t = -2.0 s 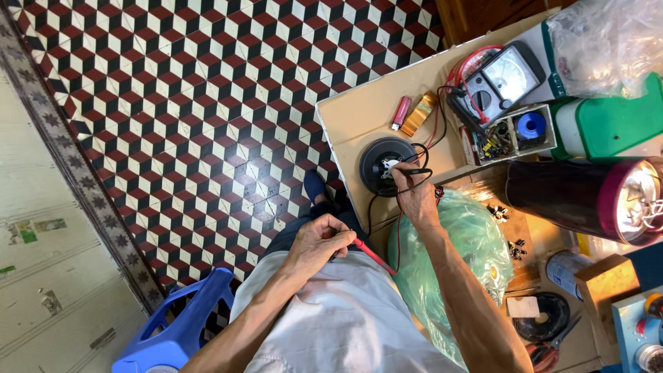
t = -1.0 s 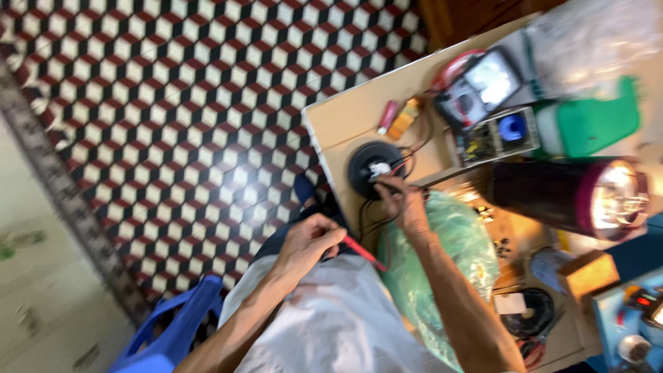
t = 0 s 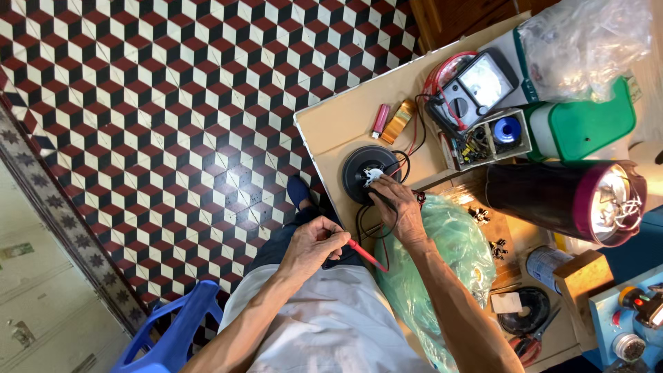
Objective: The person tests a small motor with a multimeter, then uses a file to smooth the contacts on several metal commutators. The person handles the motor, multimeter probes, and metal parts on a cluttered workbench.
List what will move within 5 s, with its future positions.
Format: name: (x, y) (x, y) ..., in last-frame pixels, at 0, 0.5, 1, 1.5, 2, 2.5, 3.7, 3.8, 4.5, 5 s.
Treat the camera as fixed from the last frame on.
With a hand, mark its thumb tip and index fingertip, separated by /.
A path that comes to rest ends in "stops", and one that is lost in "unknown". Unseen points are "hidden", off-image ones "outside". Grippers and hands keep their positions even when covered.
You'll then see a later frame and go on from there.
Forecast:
black multimeter probe: (384, 199) (386, 199) (387, 198) (388, 197) (388, 197) (384, 195) (406, 174) (405, 172) (393, 169) (393, 172)
right hand: (372, 197)/(373, 182) (376, 199)/(374, 187) (376, 199)/(374, 189) (377, 199)/(374, 190) (377, 198)/(374, 189) (376, 197)/(375, 186) (387, 170)/(386, 168) (384, 169)/(385, 168) (377, 167)/(382, 166) (376, 172)/(379, 168)

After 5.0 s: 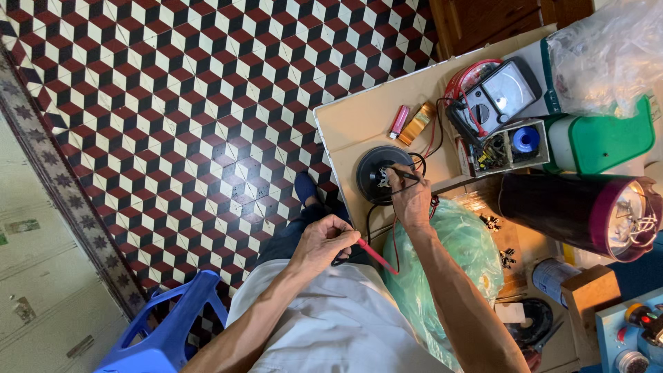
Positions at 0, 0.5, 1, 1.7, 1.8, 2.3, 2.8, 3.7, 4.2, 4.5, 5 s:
red multimeter probe: (374, 254) (385, 242) (392, 240) (388, 229) (389, 229) (381, 221) (384, 218) (379, 221) (374, 224) (369, 229) (370, 248)
black multimeter probe: (405, 174) (417, 212) (422, 234) (418, 232) (418, 232) (409, 230) (412, 230) (408, 232) (402, 236) (396, 239) (417, 180)
black power plug with cord: (341, 256) (353, 220) (368, 222) (373, 228) (373, 229) (366, 227) (369, 215) (366, 216) (362, 226) (355, 232) (347, 239)
left hand: (356, 234)/(350, 235) (368, 223)/(363, 220) (387, 234)/(379, 221) (375, 217)/(382, 215) (375, 219)/(383, 217) (368, 209)/(373, 216) (375, 225)/(377, 207) (368, 217)/(372, 208) (364, 221)/(364, 215) (356, 228)/(356, 223) (355, 238)/(355, 235)
right hand: (388, 174)/(391, 170) (399, 210)/(395, 198) (399, 228)/(392, 224) (396, 225)/(391, 218) (395, 225)/(390, 218) (389, 226)/(385, 213) (389, 222)/(386, 212) (387, 224)/(385, 215) (379, 228)/(383, 216) (374, 233)/(376, 221) (402, 166)/(400, 160)

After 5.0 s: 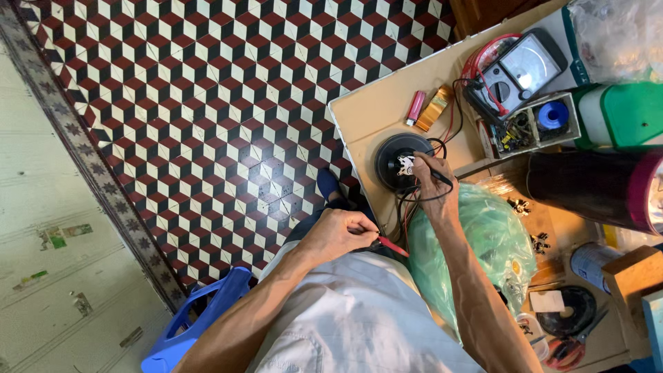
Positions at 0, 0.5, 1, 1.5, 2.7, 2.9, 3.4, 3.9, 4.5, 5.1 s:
red multimeter probe: (391, 246) (388, 249) (388, 250) (389, 255) (387, 253) (387, 254) (386, 253) (386, 254) (399, 255) (494, 299)
black multimeter probe: (436, 174) (424, 168) (422, 158) (417, 162) (428, 178) (426, 182) (415, 189) (414, 190) (436, 206) (508, 290)
black power plug with cord: (367, 237) (363, 242) (363, 244) (363, 249) (362, 247) (362, 247) (361, 247) (361, 249) (370, 248) (396, 252)
left hand: (374, 236)/(374, 233) (373, 242)/(373, 238) (372, 243)/(372, 238) (370, 248)/(371, 242) (370, 247)/(370, 242) (371, 247)/(371, 243) (370, 248)/(370, 242) (369, 248)/(371, 242) (376, 244)/(376, 239) (413, 253)/(412, 249)
right hand: (420, 161)/(418, 155) (408, 163)/(410, 158) (408, 157)/(412, 156) (405, 160)/(410, 157) (410, 176)/(411, 174) (407, 180)/(409, 175) (402, 185)/(401, 178) (402, 186)/(403, 179) (420, 209)/(418, 201) (492, 299)/(484, 281)

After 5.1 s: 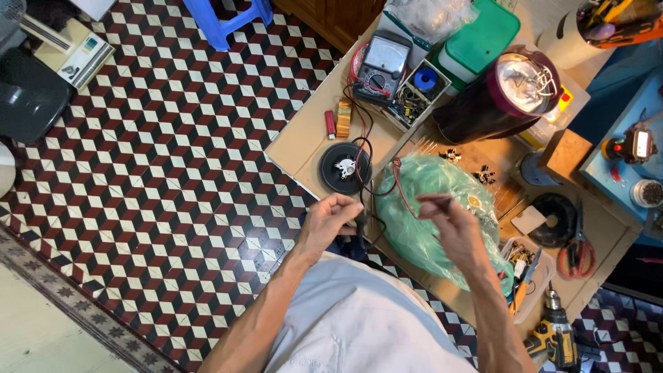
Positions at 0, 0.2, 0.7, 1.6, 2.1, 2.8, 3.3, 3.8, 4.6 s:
round black kettle base: (345, 168) (345, 168) (345, 168) (345, 168) (345, 168) (345, 168) (345, 168) (345, 168) (339, 185)
red multimeter probe: (432, 210) (502, 225) (455, 225) (454, 251) (422, 242) (470, 257) (519, 256) (501, 267) (447, 243)
black multimeter probe: (437, 198) (540, 198) (451, 222) (459, 233) (419, 228) (482, 236) (557, 240) (527, 241) (447, 215)
black power plug with cord: (344, 217) (322, 191) (442, 190) (460, 210) (420, 214) (486, 217) (564, 206) (542, 208) (452, 192)
metal and black thermostat coupler: (345, 167) (345, 167) (353, 181) (336, 164) (373, 157) (329, 179) (344, 192) (342, 188) (339, 187)
left hand: (354, 208)/(357, 208) (313, 180)/(318, 183) (366, 181)/(359, 165) (328, 152)/(342, 156) (370, 137)/(386, 143) (338, 180)/(336, 167) (346, 197)/(348, 179) (341, 199)/(345, 179) (330, 167)/(317, 173)
right hand: (429, 210)/(420, 202) (532, 192)/(528, 189) (435, 205)/(437, 208) (451, 220)/(451, 227) (415, 222)/(412, 230) (473, 228)/(470, 232) (544, 219)/(538, 225) (513, 227)/(512, 235) (444, 207)/(438, 211)

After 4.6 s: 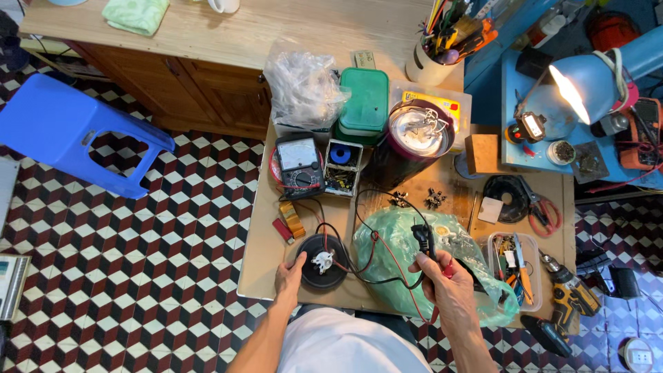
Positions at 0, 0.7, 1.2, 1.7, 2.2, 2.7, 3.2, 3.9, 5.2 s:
round black kettle base: (322, 261) (289, 273) (291, 235) (295, 253) (228, 272) (299, 283) (296, 88) (327, 17) (336, 51)
red multimeter probe: (445, 278) (443, 262) (398, 265) (334, 281) stops
black multimeter probe: (430, 249) (428, 241) (387, 247) hidden hidden hidden (336, 238) stops
black power plug with cord: (422, 235) (420, 231) (384, 237) hidden hidden hidden hidden hidden hidden
metal and black thermostat coupler: (323, 261) (289, 272) (292, 230) (289, 246) (155, 270) (261, 280) (271, 80) hidden hidden
small metal and black contact part: (435, 198) (435, 198) (435, 198) (435, 198) (435, 198) (435, 198) (435, 198) (435, 198) (464, 198)
left hand: (305, 251)/(296, 260) (263, 262)/(271, 258) (277, 223)/(276, 216) (275, 241)/(280, 223) (127, 257)/(166, 238) (245, 270)/(273, 257) (251, 86)/(269, 72) outside (400, 272)/(395, 238)
right hand: (424, 255)/(420, 259) (423, 250)/(419, 253) (382, 259)/(388, 261) (332, 258)/(335, 225) (321, 258)/(324, 253) (355, 237)/(352, 246) (369, 185)/(360, 162) (441, 228)/(440, 225) (438, 216)/(455, 213)

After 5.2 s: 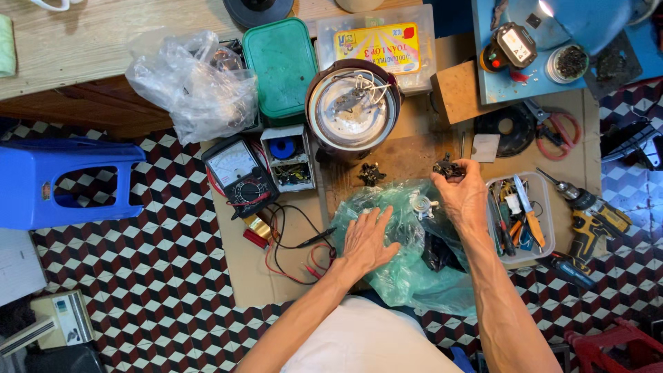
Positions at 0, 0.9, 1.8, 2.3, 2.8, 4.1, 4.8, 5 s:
small metal and black contact part: (449, 169) (473, 151) (495, 87) (496, 84) (496, 99) (447, 117) (455, 138) (460, 125)
left hand: (398, 247)/(388, 207) (431, 167)/(430, 158) (470, 96)/(475, 97) (472, 97)/(474, 89) (477, 105)/(468, 100) (433, 120)/(422, 113) (441, 143)/(429, 131) (451, 128)/(438, 117)
right hand: (433, 175)/(456, 163) (465, 167)/(468, 141) (503, 97)/(494, 91) (506, 94)/(498, 87) (507, 99)/(497, 93) (567, 116)/(547, 109) (471, 164)/(480, 146) (481, 155)/(487, 146)

